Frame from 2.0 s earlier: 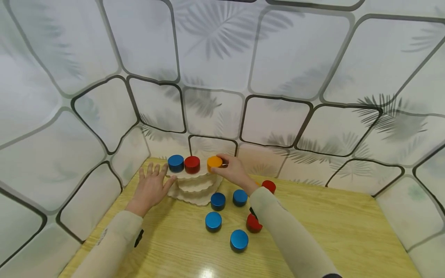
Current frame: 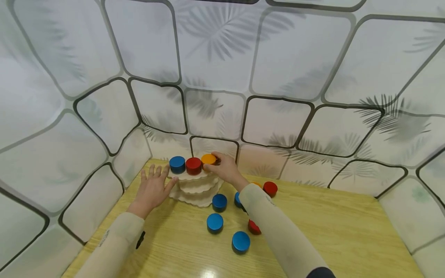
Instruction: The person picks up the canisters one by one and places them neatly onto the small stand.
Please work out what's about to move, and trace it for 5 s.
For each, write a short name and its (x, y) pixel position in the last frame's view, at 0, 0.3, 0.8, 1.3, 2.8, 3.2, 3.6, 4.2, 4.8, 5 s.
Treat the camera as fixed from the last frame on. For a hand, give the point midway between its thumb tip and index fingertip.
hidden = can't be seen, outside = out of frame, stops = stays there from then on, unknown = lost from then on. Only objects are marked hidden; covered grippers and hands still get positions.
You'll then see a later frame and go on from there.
right hand: (208, 159) (209, 157) (219, 159) (242, 167) (271, 183) (271, 185) (271, 186) (271, 187) (272, 185) (273, 182)

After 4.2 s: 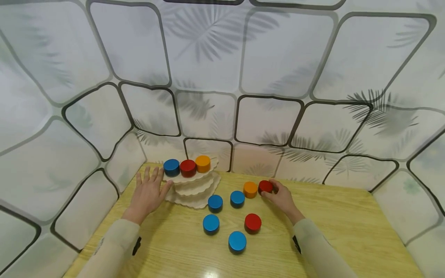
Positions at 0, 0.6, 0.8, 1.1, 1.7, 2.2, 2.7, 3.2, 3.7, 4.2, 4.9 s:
red canister: (265, 187) (267, 185) (267, 182) (265, 178) (254, 173) (240, 166) (230, 162) (228, 159) (222, 158) (217, 156) (214, 155)
right hand: (266, 185) (267, 184) (267, 181) (264, 178) (253, 171) (240, 166) (230, 163) (227, 159) (222, 157) (217, 155) (215, 153)

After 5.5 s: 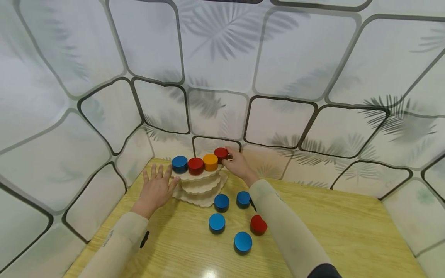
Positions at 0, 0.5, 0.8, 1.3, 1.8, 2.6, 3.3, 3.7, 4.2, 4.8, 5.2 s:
right hand: (224, 153) (223, 152) (223, 152) (228, 154) (246, 165) (257, 181) (259, 187) (259, 188) (258, 189) (259, 188) (255, 184)

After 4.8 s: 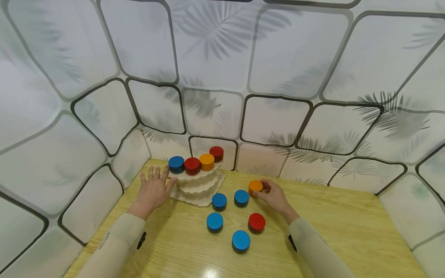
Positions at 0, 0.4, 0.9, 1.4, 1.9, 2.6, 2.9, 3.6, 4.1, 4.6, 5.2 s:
orange canister: (256, 187) (252, 184) (241, 182) (231, 182) (222, 183) (209, 186) (207, 186) (202, 186) (199, 185) (197, 185) (194, 185)
right hand: (257, 186) (252, 182) (242, 181) (231, 181) (222, 182) (209, 187) (207, 187) (202, 186) (201, 185) stops

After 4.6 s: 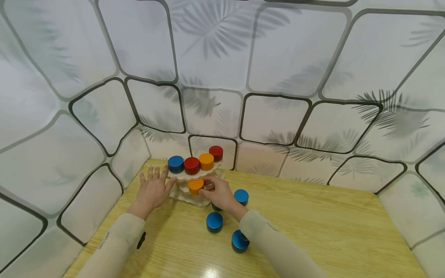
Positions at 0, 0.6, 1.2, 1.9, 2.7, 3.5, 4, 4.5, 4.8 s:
right hand: (200, 184) (198, 184) (197, 184) (194, 184) (226, 181) (241, 187) (241, 192) stops

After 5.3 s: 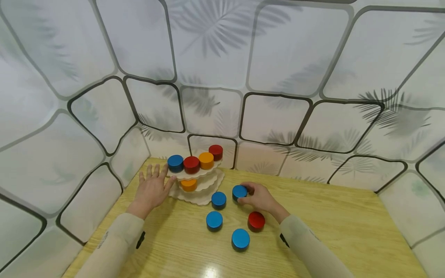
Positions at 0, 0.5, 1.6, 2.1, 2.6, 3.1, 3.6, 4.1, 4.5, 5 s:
blue canister: (240, 193) (234, 187) (213, 183) (208, 183) (207, 182) (206, 182) (204, 181) stops
right hand: (238, 192) (233, 187) (213, 182) (207, 182) (206, 181) (208, 181) (206, 179) (205, 178) (205, 178) (209, 179)

